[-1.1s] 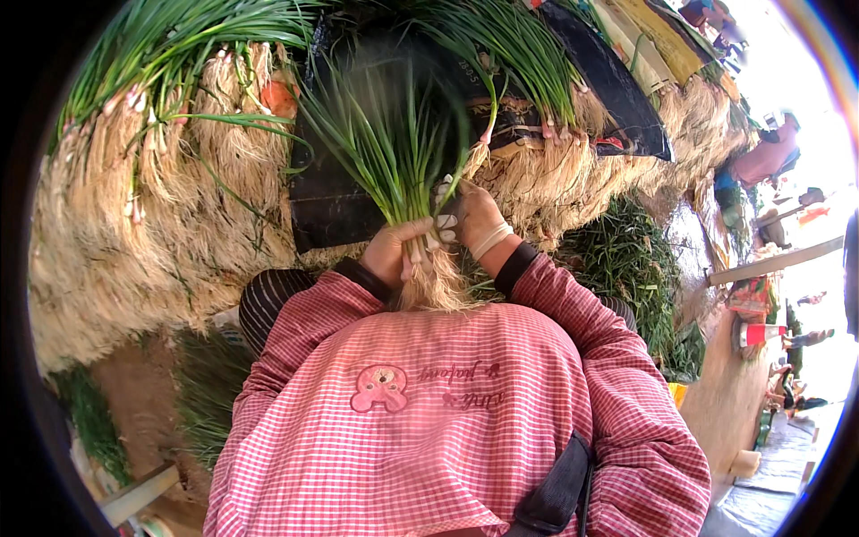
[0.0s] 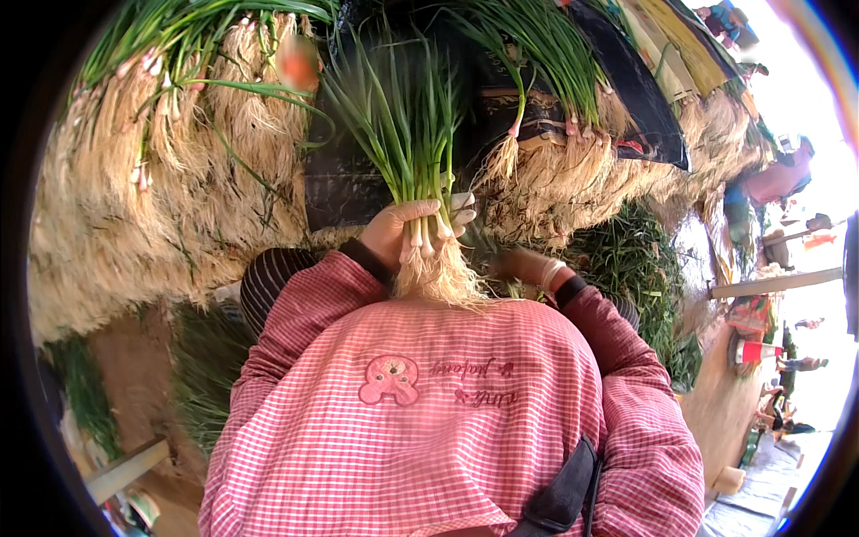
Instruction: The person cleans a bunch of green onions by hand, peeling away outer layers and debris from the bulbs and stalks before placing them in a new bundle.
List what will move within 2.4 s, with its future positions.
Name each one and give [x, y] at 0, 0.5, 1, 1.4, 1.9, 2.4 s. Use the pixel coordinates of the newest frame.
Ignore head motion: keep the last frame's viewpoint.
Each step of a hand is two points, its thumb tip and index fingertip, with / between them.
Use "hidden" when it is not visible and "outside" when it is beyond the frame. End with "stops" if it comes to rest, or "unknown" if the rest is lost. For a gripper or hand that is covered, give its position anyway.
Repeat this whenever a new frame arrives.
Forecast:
single green onion: [518, 117] [518, 117] [518, 117] [518, 117] [509, 109] [437, 183]
left hand: [430, 203]/[450, 185] [429, 207]/[446, 212] [432, 219]/[455, 188] [440, 219]/[449, 226] [418, 203]/[444, 172] [431, 194]/[443, 206]
right hand: [488, 256]/[489, 260] [462, 227]/[458, 212] [506, 218]/[502, 212] [438, 176]/[442, 166] [499, 132]/[519, 135] [448, 209]/[453, 207]

